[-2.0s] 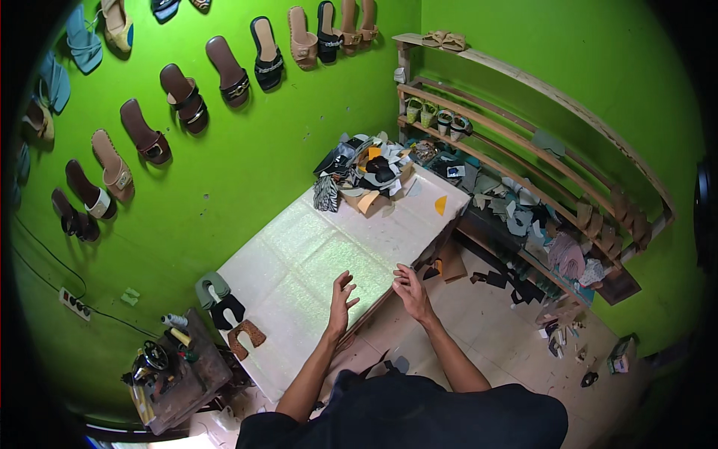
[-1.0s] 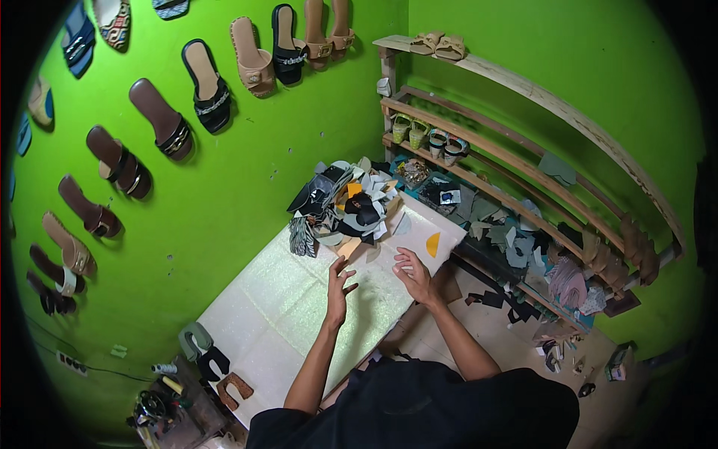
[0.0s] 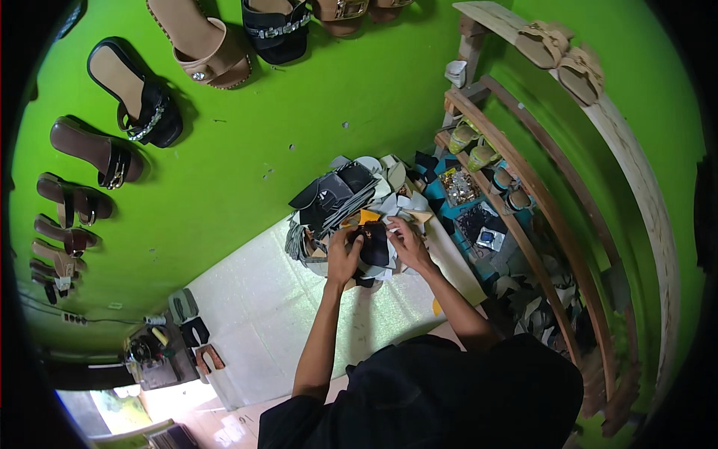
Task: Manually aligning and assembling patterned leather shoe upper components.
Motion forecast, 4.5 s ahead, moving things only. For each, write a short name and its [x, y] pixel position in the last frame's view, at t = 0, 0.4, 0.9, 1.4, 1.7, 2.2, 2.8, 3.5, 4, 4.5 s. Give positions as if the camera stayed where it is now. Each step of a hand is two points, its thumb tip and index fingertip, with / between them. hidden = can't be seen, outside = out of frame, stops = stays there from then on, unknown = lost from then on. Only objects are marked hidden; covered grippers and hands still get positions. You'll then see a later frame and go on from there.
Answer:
leopard-print U-shaped shoe upper: hidden [374, 241] [372, 243] [362, 241] [367, 238] [362, 227] [343, 259] [322, 329] [275, 407] [234, 420]
left hand: [357, 239]/[354, 229] [362, 241]/[355, 238] [361, 243]/[354, 232] [355, 227]/[350, 223] [365, 229]/[358, 223] [346, 243]/[338, 239] [348, 240]/[344, 234] [310, 349]/[298, 333] [275, 419]/[256, 407] [248, 435]/[232, 425]
right hand: [388, 235]/[389, 219] [385, 233]/[382, 219] [378, 228]/[378, 224] [386, 223]/[384, 199] [375, 228]/[374, 220] [370, 218]/[371, 216] [364, 241]/[367, 213] [332, 331]/[322, 316] [274, 403]/[260, 397] [245, 417]/[226, 412]

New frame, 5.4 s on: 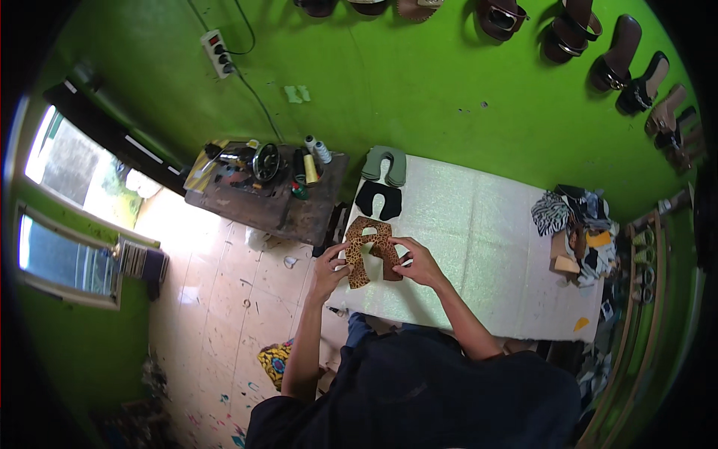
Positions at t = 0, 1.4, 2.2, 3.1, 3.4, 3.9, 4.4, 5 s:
leopard-print U-shaped shoe upper: [370, 248] [376, 235] stops
left hand: [352, 271]/[350, 246] [355, 242]/[363, 221] [356, 252]/[364, 229] [371, 224]/[383, 215] [418, 259]/[431, 250] [502, 312]/[506, 302] [553, 306]/[553, 298] [566, 256]/[563, 253]
right hand: [395, 270]/[391, 239] [386, 253]/[391, 230] [385, 255]/[385, 233] [419, 264]/[438, 251] [455, 307]/[474, 298] [517, 355]/[532, 343] [555, 345]/[567, 335] [582, 291]/[589, 281]

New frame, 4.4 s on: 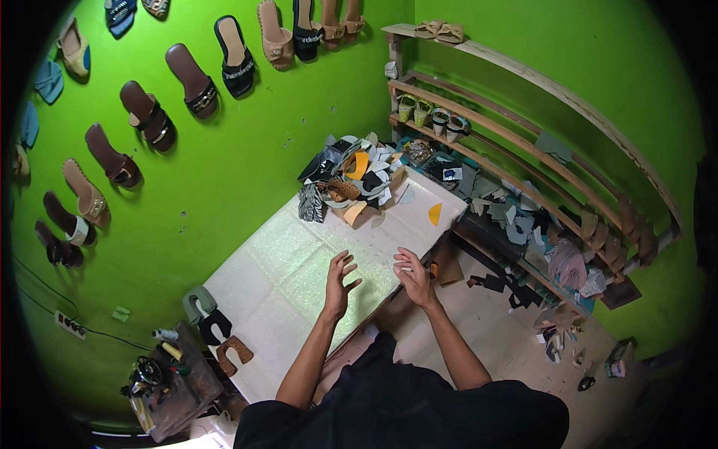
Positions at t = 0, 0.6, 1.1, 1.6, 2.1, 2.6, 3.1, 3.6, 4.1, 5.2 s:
leopard-print U-shaped shoe upper: [340, 190] [340, 190] [340, 191] [341, 197] [345, 172] [354, 171] [350, 170] [357, 162] [340, 201] [264, 373]
left hand: [341, 262]/[347, 253] [327, 218]/[331, 216] [330, 205]/[327, 207] [334, 204]/[329, 203] [333, 176]/[327, 171] [340, 171]/[337, 170] [341, 169]/[340, 164] [346, 168]/[345, 163] [327, 221]/[314, 217] [282, 394]/[256, 384]
right hand: [396, 270]/[400, 250] [374, 214]/[376, 199] [355, 196]/[352, 185] [354, 197]/[351, 192] [356, 172]/[353, 169] [354, 175]/[355, 164] [356, 173]/[349, 160] [362, 177]/[347, 156] [348, 198]/[341, 189] [289, 360]/[258, 354]

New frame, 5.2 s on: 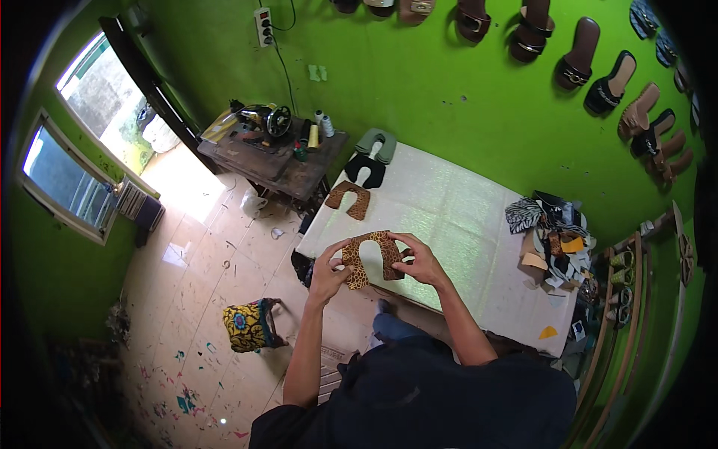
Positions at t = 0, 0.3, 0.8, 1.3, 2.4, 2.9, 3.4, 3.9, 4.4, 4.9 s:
leopard-print U-shaped shoe upper: [371, 249] [344, 228] [335, 193] [341, 190] [355, 203] [354, 202] [355, 203] [356, 203] [355, 197] [355, 197]
left hand: [352, 273]/[350, 243] [325, 250]/[325, 222] [316, 209]/[319, 190] [317, 202]/[330, 184] [335, 206]/[348, 195] [334, 209]/[346, 195] [334, 217]/[346, 199] [338, 218]/[348, 199] [343, 192]/[351, 186] [368, 199]/[381, 196]
right hand: [396, 267]/[389, 235] [369, 248]/[362, 214] [352, 215]/[350, 183] [347, 215]/[357, 186] [358, 220]/[369, 201] [355, 221]/[368, 201] [356, 225]/[364, 205] [361, 220]/[366, 202] [361, 203]/[377, 201] [392, 230]/[408, 231]

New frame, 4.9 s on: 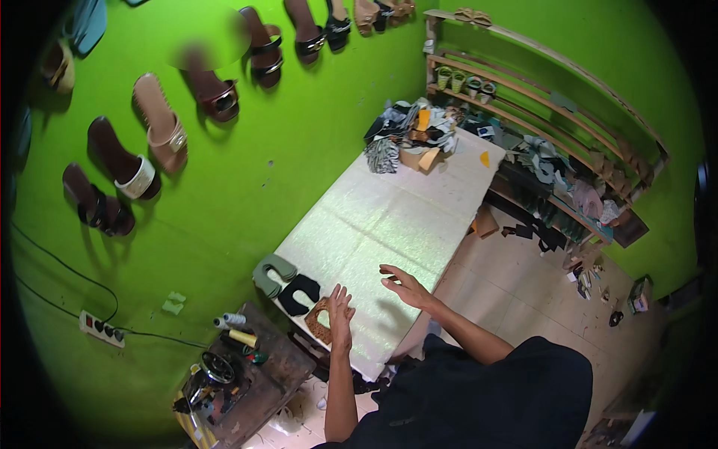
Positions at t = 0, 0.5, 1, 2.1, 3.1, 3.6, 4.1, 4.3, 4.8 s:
leopard-print U-shaped shoe upper: hidden [397, 153] [397, 153] [410, 167] [405, 169] [407, 197] [413, 266] [408, 293] [366, 330]
left hand: [344, 299]/[338, 286] [428, 235]/[418, 228] [458, 193]/[448, 187] [415, 151]/[410, 153] [416, 144]/[407, 140] [427, 183]/[415, 176] [443, 271]/[430, 269] [438, 305]/[425, 305] [388, 352]/[367, 348]
right hand: [383, 281]/[383, 268] [464, 232]/[460, 220] [489, 194]/[484, 186] [431, 135]/[428, 133] [429, 131]/[424, 127] [440, 163]/[425, 153] [450, 234]/[432, 230] [445, 264]/[424, 262] [393, 305]/[367, 307]

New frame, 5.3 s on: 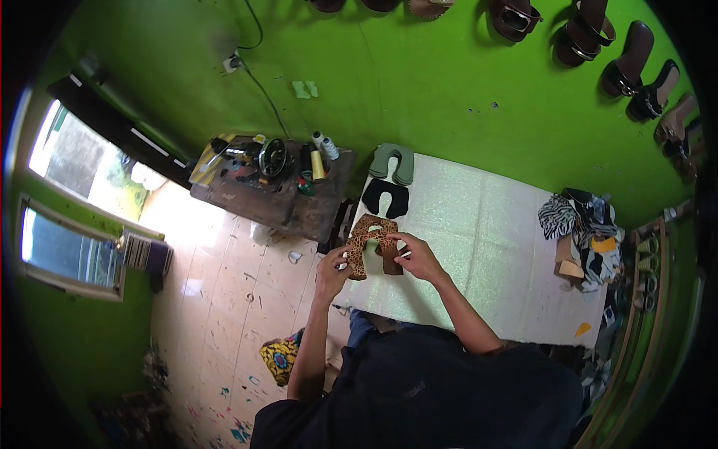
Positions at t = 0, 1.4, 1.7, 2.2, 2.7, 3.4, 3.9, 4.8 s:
left hand: [351, 268]/[351, 248] [360, 241]/[366, 227] [359, 240]/[364, 225] [360, 239]/[367, 221] [358, 249]/[372, 228] [346, 222]/[348, 209] [377, 237]/[387, 230] [527, 317]/[528, 305]
right hand: [397, 262]/[389, 237] [395, 250]/[397, 231] [392, 249]/[395, 232] [391, 250]/[393, 228] [390, 255]/[388, 230] [393, 250]/[412, 233] [417, 273]/[440, 262] [534, 350]/[549, 342]

